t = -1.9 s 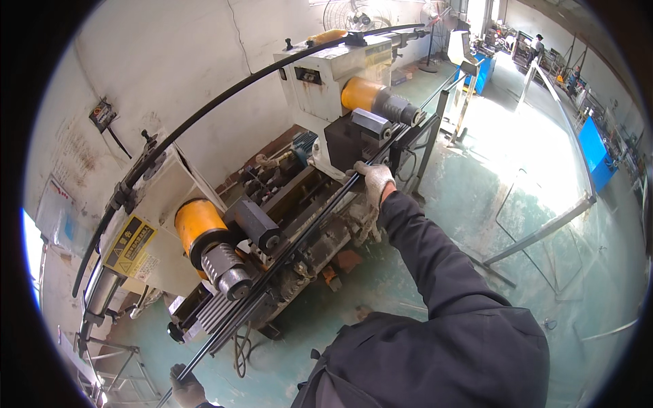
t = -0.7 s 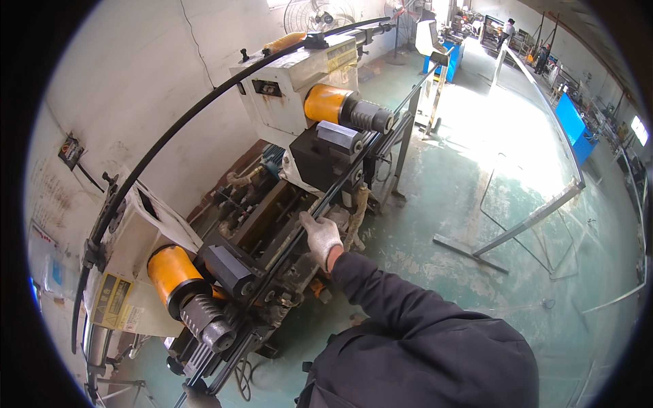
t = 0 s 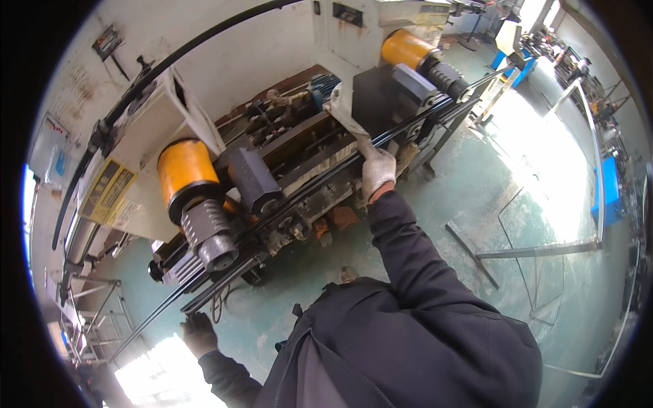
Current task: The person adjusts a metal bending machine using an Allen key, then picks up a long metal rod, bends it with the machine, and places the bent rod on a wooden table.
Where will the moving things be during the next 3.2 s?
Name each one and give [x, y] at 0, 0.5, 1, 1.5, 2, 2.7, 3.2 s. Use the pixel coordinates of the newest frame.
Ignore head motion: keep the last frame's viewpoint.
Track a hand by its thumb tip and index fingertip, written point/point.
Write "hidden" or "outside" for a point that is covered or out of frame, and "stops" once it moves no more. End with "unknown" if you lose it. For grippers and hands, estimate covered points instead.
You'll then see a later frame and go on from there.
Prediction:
black metal rod: [324, 175] [324, 178] [332, 172] [341, 161] [341, 155] [336, 157] [336, 155]
black metal rod: [322, 172] [322, 175] [331, 169] [339, 158] [340, 152] [334, 154] [333, 152]
left hand: [201, 321]/[199, 319] [278, 359]/[280, 356] [265, 327]/[267, 327] [284, 320]/[283, 321] [280, 316]/[279, 315] [158, 290]/[154, 285] [64, 254]/[58, 248]
right hand: [362, 139]/[357, 147] [371, 132]/[368, 137] [372, 132]/[365, 138] [364, 132]/[358, 141] [355, 135]/[351, 147] [350, 137]/[343, 143] [351, 136]/[343, 148]

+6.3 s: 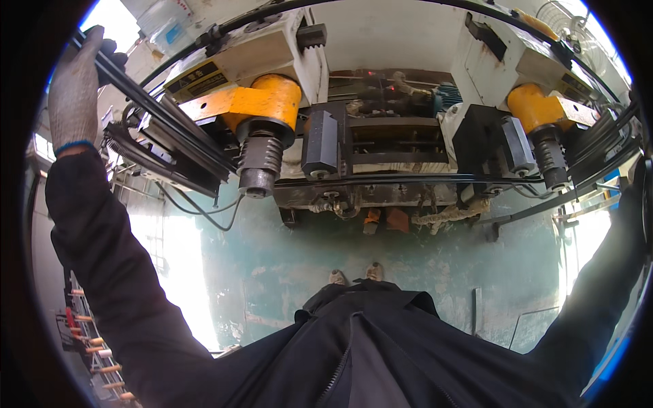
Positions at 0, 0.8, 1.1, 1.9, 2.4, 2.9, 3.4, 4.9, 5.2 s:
black metal rod: [393, 180] [320, 256] [313, 341] outside [352, 403] [366, 387] [373, 392] [383, 401] [379, 405]
black metal rod: [393, 176] [319, 252] [312, 340] outside [351, 402] [365, 386] [372, 391] [382, 400] [378, 405]
left hand: [98, 44]/[102, 41] [66, 95]/[67, 100] [139, 313]/[140, 309] outside outside outside outside stops

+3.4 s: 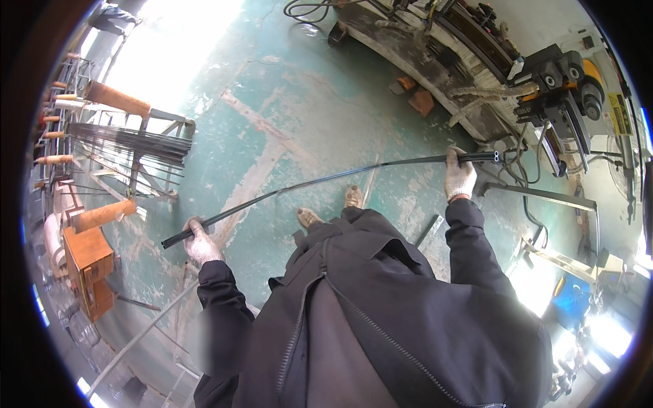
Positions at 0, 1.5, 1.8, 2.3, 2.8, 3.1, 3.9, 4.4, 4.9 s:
black metal rod: [329, 177] [343, 182] [335, 186] [328, 182] [325, 181] [322, 182] [320, 181] [315, 187] [304, 194]
black metal rod: [329, 175] [343, 179] [334, 183] [326, 181] [318, 177] [297, 150] [297, 137] [238, 171] [186, 219]
left hand: [190, 220]/[195, 218] [188, 224]/[191, 223] [191, 225]/[192, 222] [194, 235]/[195, 231] [200, 242]/[201, 238] [203, 244]/[204, 241] [207, 242]/[207, 240] [211, 252]/[213, 249] [209, 236]/[210, 233]
right hand: [452, 152]/[452, 151] [485, 157]/[487, 154] [491, 142]/[494, 144] [467, 87]/[465, 86] outside outside [166, 165]/[181, 158] [137, 89]/[159, 84] [104, 146]/[124, 134]

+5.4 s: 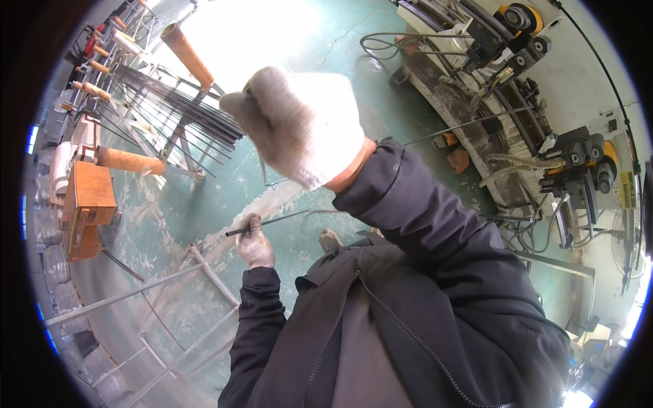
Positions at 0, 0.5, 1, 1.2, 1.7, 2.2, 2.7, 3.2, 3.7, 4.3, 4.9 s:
black metal rod: [342, 212] [375, 207] [375, 203] [377, 203] [381, 201] [395, 200] [398, 200] [408, 203] [372, 200] [374, 201] [392, 198]
black metal rod: [321, 166] [357, 194] [372, 187] [379, 182] [391, 195] [395, 198] [398, 198] [408, 200] [372, 198] [374, 199] [393, 196]
left hand: [254, 218]/[254, 216] [251, 224]/[255, 216] [263, 226]/[263, 223] [264, 221]/[263, 219] [259, 210]/[260, 208] [255, 207]/[257, 206] [241, 189]/[240, 187] [235, 184]/[236, 185] [245, 189]/[246, 190] [245, 189]/[245, 190] [240, 191]/[239, 190]
right hand: [223, 110]/[258, 108] [243, 232]/[244, 227] [490, 143]/[492, 132] [518, 170]/[518, 168] [524, 220]/[521, 214] [510, 229]/[515, 216] [499, 208]/[500, 207] [502, 208]/[502, 208] stops

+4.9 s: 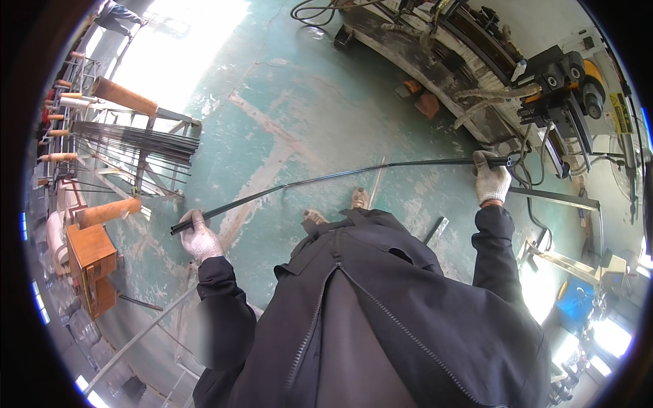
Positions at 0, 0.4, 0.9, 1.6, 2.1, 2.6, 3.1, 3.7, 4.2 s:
black metal rod: [335, 175] [335, 175] [347, 174] [351, 176] [349, 176] [331, 178] [322, 181] stops
black metal rod: [335, 173] [335, 173] [346, 172] [350, 174] [349, 174] [331, 176] [322, 179] stops

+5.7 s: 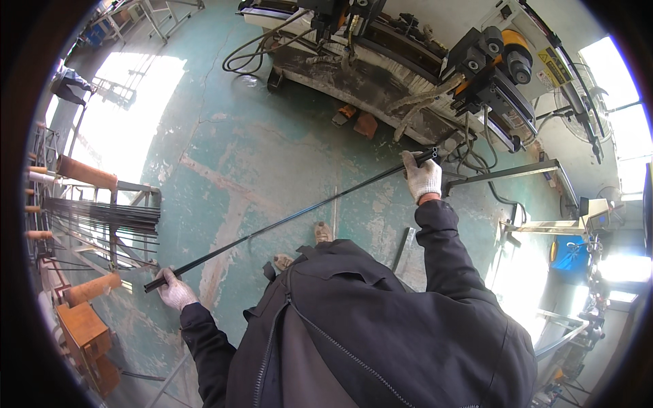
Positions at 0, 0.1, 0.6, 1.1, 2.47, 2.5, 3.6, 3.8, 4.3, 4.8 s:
black metal rod: [294, 215] [293, 215] [295, 216] [295, 217] [275, 225] [275, 226] [283, 226] [283, 225] [280, 229] [276, 235]
black metal rod: [293, 213] [292, 213] [294, 214] [294, 215] [274, 223] [274, 223] [290, 214] [291, 196] [239, 185] [228, 220]
left hand: [163, 270]/[163, 269] [163, 269]/[164, 269] [163, 269]/[164, 269] [163, 269]/[165, 269] [170, 272]/[170, 272] [171, 272]/[170, 272] [180, 281]/[181, 281] [184, 285]/[185, 284] [191, 290]/[193, 290] [205, 302]/[199, 295]
right hand: [405, 153]/[408, 159] [405, 153]/[408, 159] [404, 154]/[407, 160] [422, 151]/[424, 149] [428, 147]/[430, 146] [427, 146]/[429, 145] [418, 63]/[417, 69] [425, 43]/[424, 50] [340, 69]/[325, 62] [194, 326]/[191, 321]

